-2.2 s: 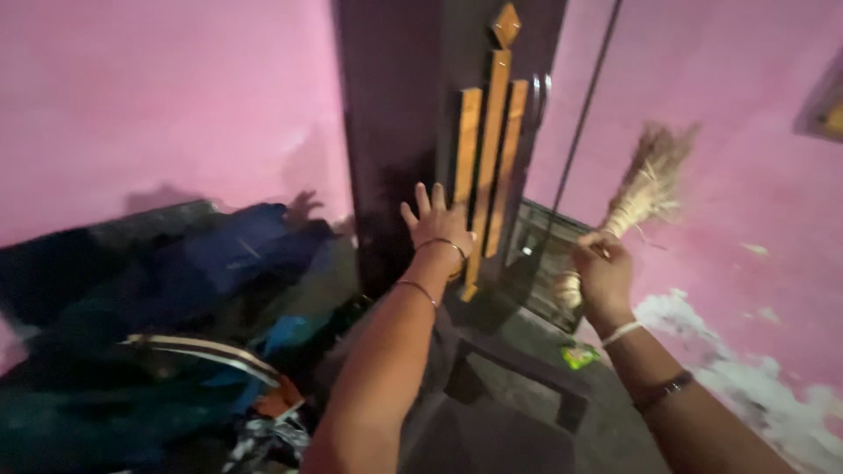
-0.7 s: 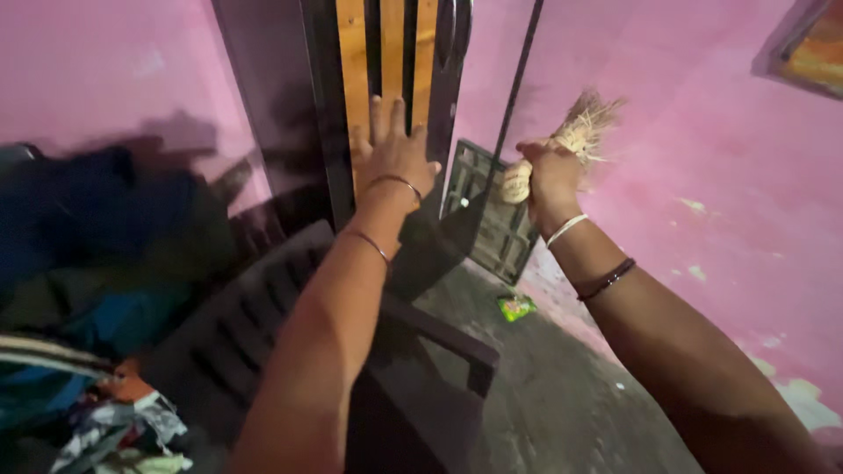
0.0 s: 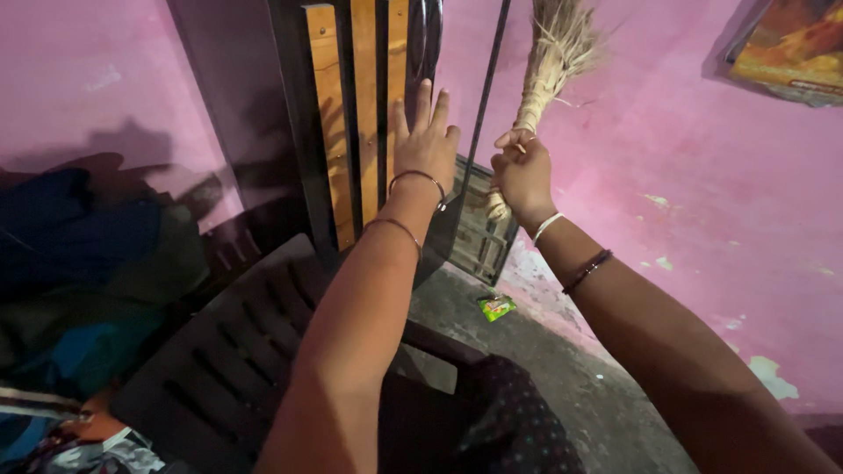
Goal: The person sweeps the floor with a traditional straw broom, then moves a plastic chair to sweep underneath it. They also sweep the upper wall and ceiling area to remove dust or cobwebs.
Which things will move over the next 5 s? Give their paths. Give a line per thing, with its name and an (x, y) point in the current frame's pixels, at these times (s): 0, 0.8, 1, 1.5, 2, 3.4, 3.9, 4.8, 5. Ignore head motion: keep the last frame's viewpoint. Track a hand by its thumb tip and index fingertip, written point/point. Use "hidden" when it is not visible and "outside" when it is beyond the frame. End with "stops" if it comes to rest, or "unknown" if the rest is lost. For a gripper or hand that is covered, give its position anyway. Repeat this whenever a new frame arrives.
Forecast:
straw hand broom: (535, 95) (502, 130) (521, 78) outside outside hidden hidden hidden hidden
left hand: (446, 146)/(448, 137) (446, 147)/(470, 116) (458, 73)/(477, 62) (447, 23)/outside outside outside unknown
right hand: (494, 159)/(499, 145) (473, 130)/(470, 130) (486, 77)/(485, 75) (478, 17)/(490, 7) outside outside unknown

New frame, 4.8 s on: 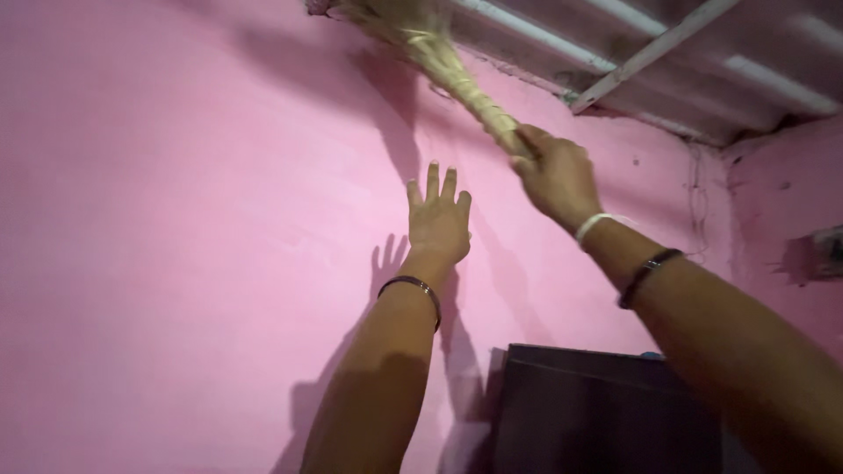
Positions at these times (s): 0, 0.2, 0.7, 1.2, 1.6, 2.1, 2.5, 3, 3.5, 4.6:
straw hand broom: (448, 71) (402, 63) (511, 88) (567, 100) (571, 110) (576, 83) outside outside (595, 38) (651, 97)
left hand: (465, 234)/(462, 198) (441, 229)/(451, 199) (386, 256)/(402, 214) (381, 287)/(399, 240) (370, 289)/(398, 243) (372, 294)/(396, 262) (375, 296)/(401, 263) (366, 300)/(394, 260) (365, 303)/(386, 263) (375, 297)/(401, 255)
right hand: (513, 162)/(522, 129) (472, 148)/(480, 119) (524, 158)/(541, 144) (617, 177)/(628, 159) (604, 215)/(620, 179) (564, 217)/(599, 176) (491, 106)/(505, 66) (543, 51)/(544, 50) (565, 84)/(583, 94) (646, 185)/(655, 180)

